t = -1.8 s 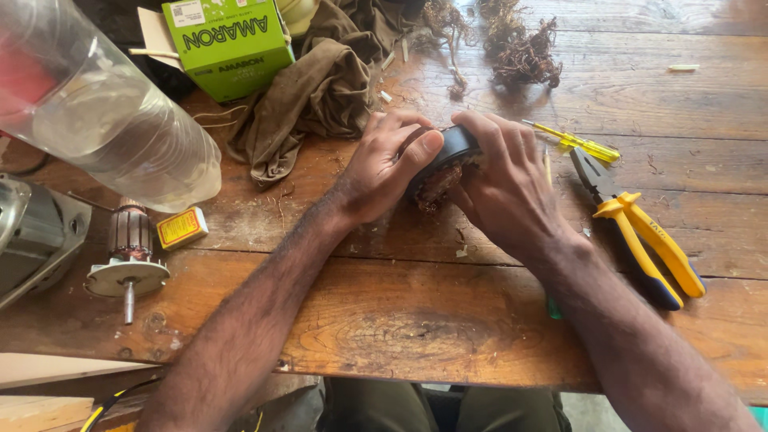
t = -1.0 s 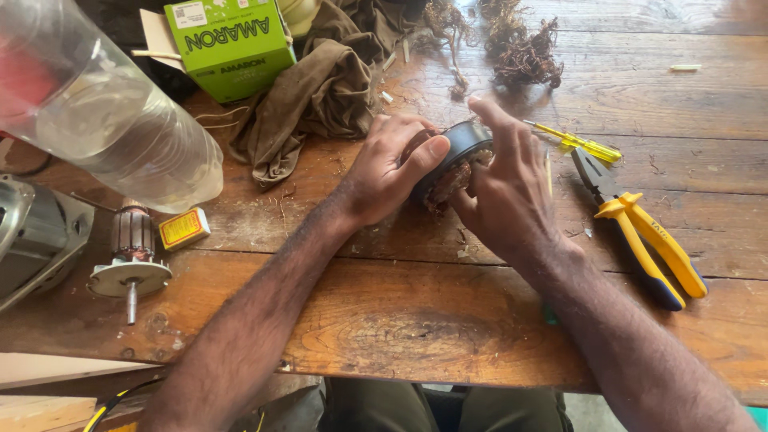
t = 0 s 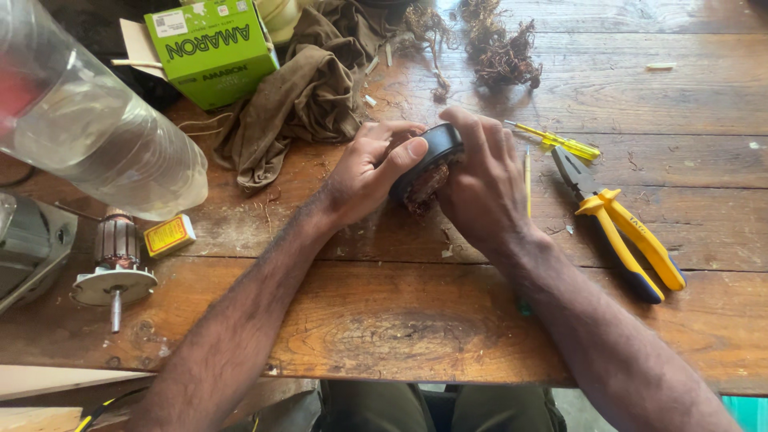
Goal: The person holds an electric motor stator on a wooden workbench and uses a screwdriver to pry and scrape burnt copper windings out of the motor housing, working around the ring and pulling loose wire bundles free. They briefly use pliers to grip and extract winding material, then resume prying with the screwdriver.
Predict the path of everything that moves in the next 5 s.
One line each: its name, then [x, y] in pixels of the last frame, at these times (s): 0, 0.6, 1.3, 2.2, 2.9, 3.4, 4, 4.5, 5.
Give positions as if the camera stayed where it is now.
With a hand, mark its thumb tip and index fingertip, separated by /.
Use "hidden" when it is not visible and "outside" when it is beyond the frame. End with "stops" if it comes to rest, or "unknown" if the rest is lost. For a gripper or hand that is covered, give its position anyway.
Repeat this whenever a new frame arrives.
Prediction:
round motor stator with copper windings: [427, 167] [429, 169] [417, 181] [430, 178] [430, 180] [427, 178] [422, 180] [423, 184] [429, 188]
long green-handled screwdriver: [528, 210] [528, 210] [600, 263] [437, 237] [416, 239] [364, 213] [490, 142] [482, 133] [461, 166]
left hand: [417, 150]/[426, 155] [410, 153]/[420, 108] [419, 140]/[456, 147] [445, 147]/[459, 145] [443, 152]/[455, 148] [444, 148]/[454, 145] [440, 155]/[455, 155] stops
right hand: [425, 171]/[443, 161] [498, 135]/[503, 131] [701, 255]/[712, 236] [648, 250]/[571, 252] [640, 245]/[591, 267] [556, 213]/[555, 257] [627, 31]/[581, 121] outside/[587, 76] outside/[592, 72]

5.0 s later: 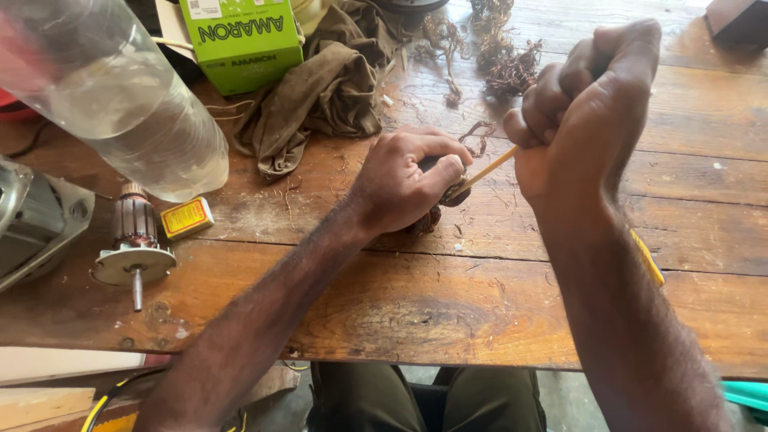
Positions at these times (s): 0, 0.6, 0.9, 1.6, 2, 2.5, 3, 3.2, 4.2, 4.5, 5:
round motor stator with copper windings: [437, 187] [439, 188] [436, 188] [441, 185] [444, 183] [456, 174] [458, 172] [455, 173] [448, 177] stops
long green-handled screwdriver: [494, 164] [496, 159] [513, 151] [563, 228] [599, 241] [584, 216] [605, 231] [597, 236] [565, 252] [552, 244] [588, 255]
left hand: [453, 162]/[463, 162] [457, 163]/[463, 163] [454, 157]/[463, 156] [433, 153]/[426, 144] [434, 174]/[439, 161] [462, 198]/[449, 139] [454, 198]/[459, 129] [453, 204]/[454, 126] [439, 158]/[428, 126] stops
right hand: [639, 21]/[599, 91] [627, 15]/[592, 70] [601, 45]/[555, 119] [487, 193]/[493, 209] [547, 175]/[522, 199] [555, 154]/[554, 148] [566, 164]/[547, 184] [564, 167]/[542, 188] [490, 205]/[497, 209] [480, 206]/[485, 202] [513, 198]/[525, 211]

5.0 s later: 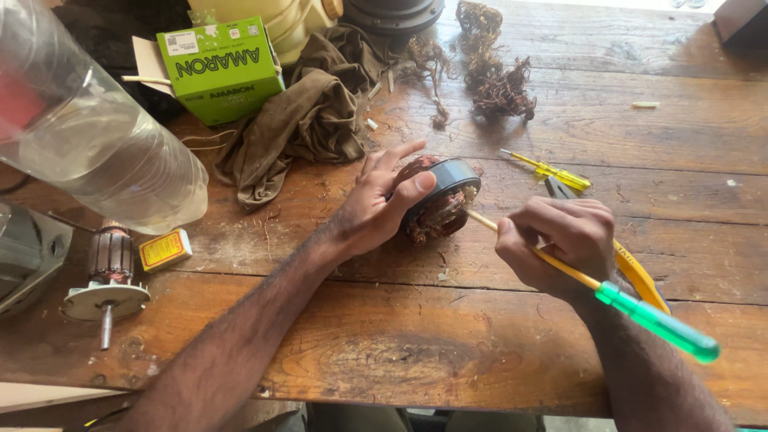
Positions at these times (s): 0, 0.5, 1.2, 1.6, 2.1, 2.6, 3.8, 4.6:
round motor stator with copper windings: [438, 198] [439, 197] [457, 189] stops
long green-handled screwdriver: [588, 282] [570, 271] [607, 241] [610, 258] [581, 255] [575, 259] [566, 252] [583, 264]
left hand: [423, 183]/[421, 149] [436, 203]/[423, 153] [454, 220]/[434, 135] [470, 242]/[469, 166] [460, 237]/[471, 161] stops
right hand: [506, 220]/[519, 234] [495, 218]/[500, 212] [512, 223]/[527, 211] [508, 235]/[539, 224] [487, 231]/[507, 219] [486, 232]/[500, 222] [483, 237]/[497, 226] [484, 232]/[509, 222]

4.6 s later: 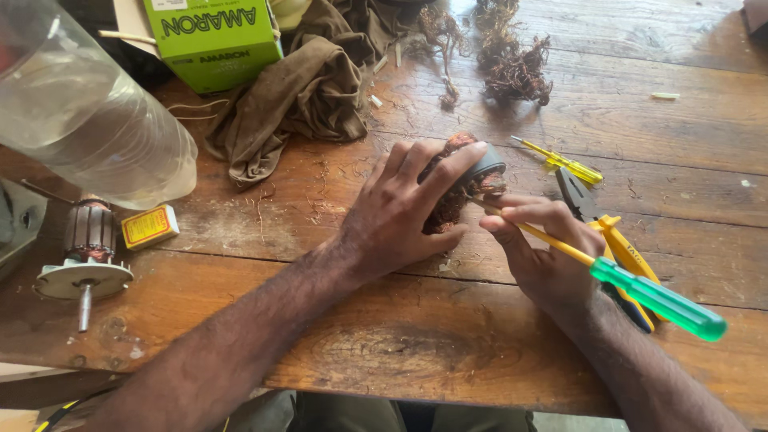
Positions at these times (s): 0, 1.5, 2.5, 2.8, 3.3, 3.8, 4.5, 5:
long green-handled screwdriver: [588, 260] [580, 217] [571, 220] [589, 226] [587, 230] [583, 241] [579, 259] [566, 278]
left hand: [461, 230]/[475, 147] [449, 237]/[471, 140] [444, 236]/[475, 138] [443, 242]/[470, 151] [450, 231]/[452, 203] [449, 234]/[450, 199] [441, 215]/[458, 187] [441, 246]/[432, 199]
right hand: [487, 222]/[514, 213] [509, 201]/[501, 203] [498, 208]/[479, 225] [503, 205]/[496, 208] [500, 215]/[495, 220] [498, 221]/[494, 226] [494, 226]/[496, 218] [490, 242]/[491, 232]

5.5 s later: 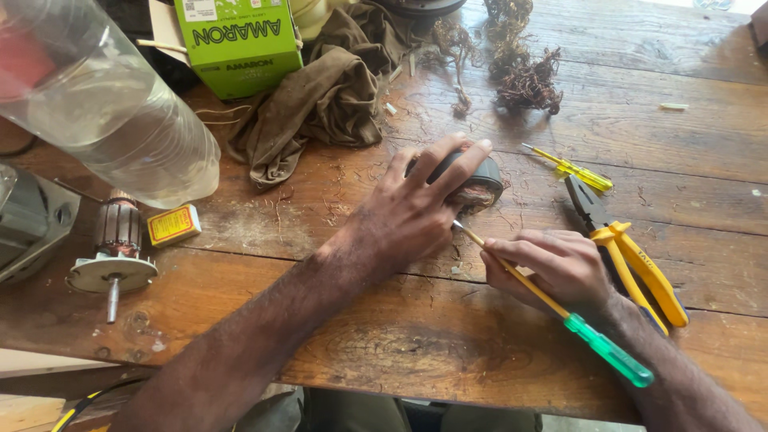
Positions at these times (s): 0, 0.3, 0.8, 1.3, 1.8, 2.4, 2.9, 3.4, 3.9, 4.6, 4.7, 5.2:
round motor stator with copper windings: [462, 181] [461, 181] [462, 181] [456, 175] [453, 170] [448, 167] [450, 167] [439, 168] [438, 174] [448, 176] [449, 175] [441, 174]
long green-handled screwdriver: [553, 305] [551, 301] [550, 303] [527, 302] [531, 284] [552, 247] [552, 206] [555, 264] [553, 269] [566, 220] [563, 213] [552, 195]
left hand: [452, 225]/[444, 204] [456, 219]/[457, 198] [450, 212]/[456, 197] [456, 212]/[460, 176] [458, 231]/[434, 199] [456, 220]/[433, 182] [442, 211]/[431, 194] [457, 226]/[426, 181] [454, 230]/[425, 186] [448, 223]/[439, 180] [448, 225]/[441, 180] [450, 230]/[433, 194]
right hand: [488, 256]/[490, 241] [487, 249]/[490, 241] [488, 247]/[491, 241] [475, 248]/[467, 227] [475, 230]/[487, 229] [473, 217]/[483, 225] [471, 205]/[482, 209] [479, 225]/[482, 226] [477, 231]/[477, 229] [474, 214]/[487, 220] [470, 210]/[496, 222] [471, 199]/[477, 210]

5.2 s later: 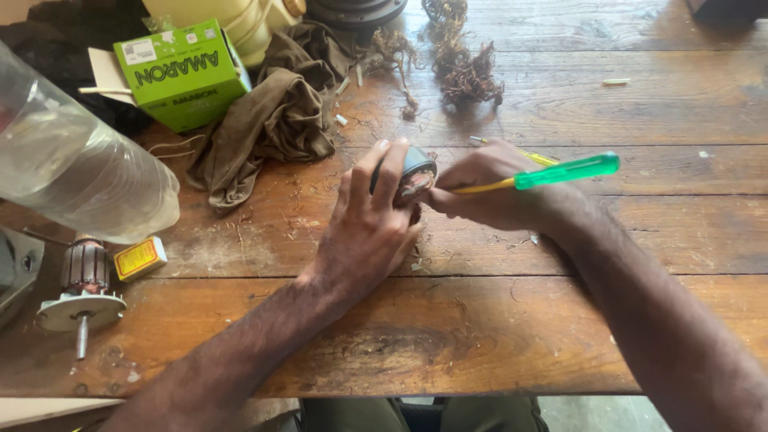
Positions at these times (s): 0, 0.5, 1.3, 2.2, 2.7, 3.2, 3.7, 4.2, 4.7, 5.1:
round motor stator with copper windings: [406, 175] [417, 175] [410, 171] [411, 170] [415, 169] stops
long green-handled screwdriver: [514, 182] [528, 264] [519, 209] [504, 212] stops
yellow and blue pliers: [578, 224] [578, 224] [578, 224] [575, 219] [457, 279] [461, 272] [462, 247] [471, 270] [459, 265] [456, 240]
left hand: [421, 229]/[400, 196] [429, 224]/[412, 191] [406, 200]/[394, 189] [398, 190]/[385, 195] [396, 190]/[385, 192] [392, 191]/[385, 200] [394, 189]/[385, 197] [404, 181]/[388, 187] [397, 190]/[385, 199] [399, 195]/[388, 201]
right hand: [437, 196]/[446, 206] [526, 299]/[526, 230] [505, 228]/[509, 176] [582, 249]/[579, 253] [470, 316]/[446, 299] [466, 298]/[461, 283] [469, 282]/[480, 283] [494, 294]/[452, 274] [467, 290]/[455, 276] [462, 272]/[478, 270]

